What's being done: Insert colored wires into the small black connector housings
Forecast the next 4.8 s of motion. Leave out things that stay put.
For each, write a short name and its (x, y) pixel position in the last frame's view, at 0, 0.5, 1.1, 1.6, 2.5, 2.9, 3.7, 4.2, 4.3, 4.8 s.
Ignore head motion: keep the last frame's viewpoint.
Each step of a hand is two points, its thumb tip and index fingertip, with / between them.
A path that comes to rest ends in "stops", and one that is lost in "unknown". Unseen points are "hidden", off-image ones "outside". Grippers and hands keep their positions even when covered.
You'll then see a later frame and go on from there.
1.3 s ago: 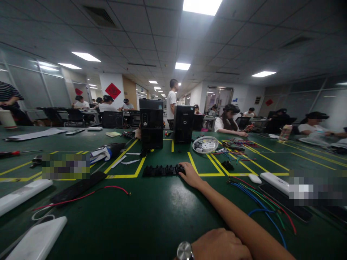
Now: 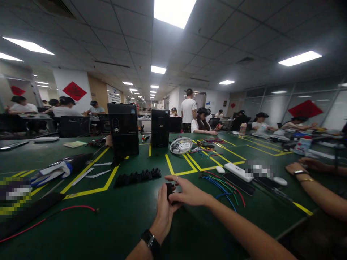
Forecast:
small black connector housing: (170, 190) (171, 192) (166, 191) (151, 185) (145, 184) (143, 185) (146, 188) (148, 192) (149, 190) (151, 190)
red wire: (232, 186) (233, 172) (233, 153) (183, 231) (174, 214) (179, 215) (189, 219) (198, 218) (200, 218) (209, 217)
left hand: (166, 184)/(170, 184) (169, 185)/(174, 185) (163, 182)/(165, 176) (146, 175)/(153, 173) (145, 177)/(150, 172) (142, 177)/(147, 172) (146, 179)/(153, 173) (148, 182)/(158, 177) (148, 178)/(159, 176) (151, 179)/(159, 179)
right hand: (172, 193)/(167, 175) (212, 172)/(210, 173) (223, 146)/(221, 144) (168, 175)/(167, 176) (165, 171)/(162, 169) (157, 179)/(158, 187) (155, 183)/(161, 197) (154, 186)/(162, 200) stops

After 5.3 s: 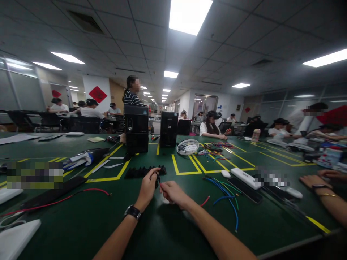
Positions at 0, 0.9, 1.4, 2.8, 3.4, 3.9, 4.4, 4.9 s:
row of black connector housings: (142, 173) (142, 173) (142, 173) (143, 172) (150, 170) stops
small black connector housing: (157, 180) (153, 179) (154, 179) (175, 174) (169, 168) stops
red wire: (204, 203) (200, 199) (198, 200) hidden (185, 166) (186, 165) (185, 166) (189, 166)
left hand: (157, 174)/(161, 169) (153, 171)/(156, 166) (154, 171)/(155, 165) (153, 171)/(152, 167) (131, 169)/(132, 164) (131, 172)/(130, 167) (133, 173)/(131, 168) (130, 173)/(130, 167)
right hand: (160, 183)/(160, 192) (162, 181)/(161, 192) (159, 183)/(157, 193) (175, 179)/(177, 174) (171, 171)/(169, 168) (170, 171)/(169, 166) (170, 172)/(169, 167) (175, 164)/(175, 163)

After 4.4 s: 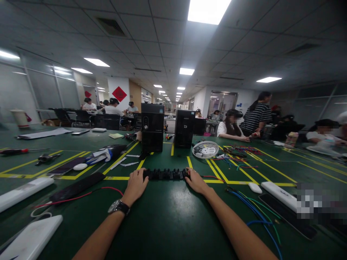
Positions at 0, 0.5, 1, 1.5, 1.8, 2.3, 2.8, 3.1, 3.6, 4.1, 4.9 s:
row of black connector housings: (165, 175) (166, 174) (171, 174) (197, 174) (216, 175) (224, 178) stops
small black connector housing: (186, 174) (187, 174) (191, 174) (215, 175) (234, 176) hidden hidden hidden hidden hidden hidden
small black connector housing: hidden hidden hidden hidden hidden hidden (201, 176) (201, 176) (201, 176) (199, 177) (184, 197)
red wire: (208, 177) (212, 177) (224, 210) (225, 218) (246, 224) (198, 227) (65, 233) (67, 204) (86, 212) stops
blue wire: (257, 212) (257, 212) (257, 212) (257, 212) (257, 212) (257, 212) (257, 212) (257, 212) (257, 212) (265, 230) (311, 192)
left hand: (148, 176)/(146, 170) (145, 175)/(145, 168) (149, 172)/(148, 166) (175, 171)/(174, 165) (192, 172)/(192, 165) (196, 189)/(204, 194) (116, 191)/(118, 194) (111, 196)/(116, 194) (185, 186)/(182, 172) (199, 180)/(197, 172) (185, 204)/(185, 187)
right hand: (187, 178)/(186, 172) (193, 170)/(193, 168) (189, 204)/(188, 208) (185, 213)/(184, 212) (199, 189)/(195, 192) (202, 169)/(197, 176) (180, 199)/(177, 205) (186, 220)/(183, 221) (243, 188)/(239, 188) (241, 196)/(241, 196) (281, 145)/(272, 143)

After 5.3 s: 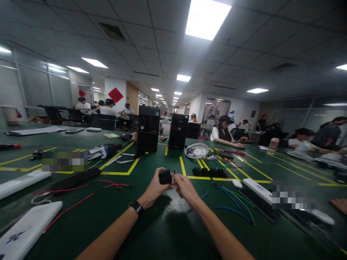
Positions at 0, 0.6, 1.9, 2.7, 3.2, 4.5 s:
small black connector housing: (165, 177) (168, 177) (169, 179) (168, 182) (168, 183) (163, 181)
left hand: (173, 183)/(167, 170) (170, 186)/(171, 170) (166, 171)/(173, 172) (167, 174)/(175, 173) (168, 177)/(175, 177) (163, 171)/(167, 168)
right hand: (175, 174)/(173, 182) (174, 179)/(175, 190) (173, 179)/(173, 193) (169, 184)/(175, 199) (168, 187)/(174, 203) (167, 191)/(167, 195)

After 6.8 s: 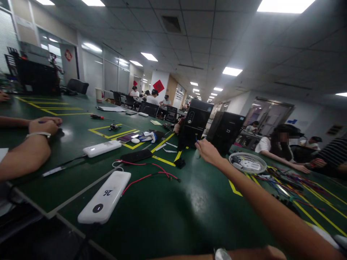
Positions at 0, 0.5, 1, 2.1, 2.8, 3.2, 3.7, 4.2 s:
small black connector housing: hidden hidden (263, 195) (230, 205) (235, 210) (234, 209) (230, 205) (224, 194)
blue wire: (197, 141) (154, 196) stops
green wire: outside outside outside outside outside outside outside (326, 218)
right hand: (195, 144)/(196, 149) (168, 164)/(168, 173) unknown

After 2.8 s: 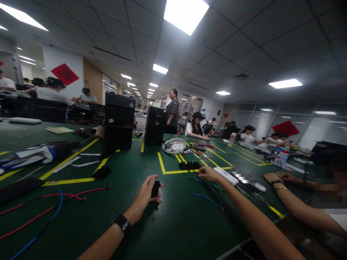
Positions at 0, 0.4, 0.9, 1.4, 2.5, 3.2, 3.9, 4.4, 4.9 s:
small black connector housing: (155, 189) (155, 189) (153, 187) (148, 180) (151, 181) (153, 181) (150, 183) (147, 184) (150, 183)
green wire: (215, 189) (215, 188) (220, 180) (190, 166) (178, 198) (184, 201) (188, 201) (183, 201) (184, 207)
left hand: (156, 177)/(159, 177) (154, 178)/(158, 177) (151, 176)/(156, 177) (144, 171)/(151, 171) (148, 173)/(155, 170) (153, 177)/(157, 173) (153, 173)/(156, 176) (147, 175)/(151, 179) (148, 173)/(152, 176)
right hand: (200, 176)/(198, 175) (202, 170)/(201, 172) (208, 154)/(206, 154) (189, 152)/(186, 154) (153, 183)/(153, 195) (153, 185)/(160, 201) (152, 186)/(153, 202) (149, 190)/(152, 203) (147, 191)/(151, 205)

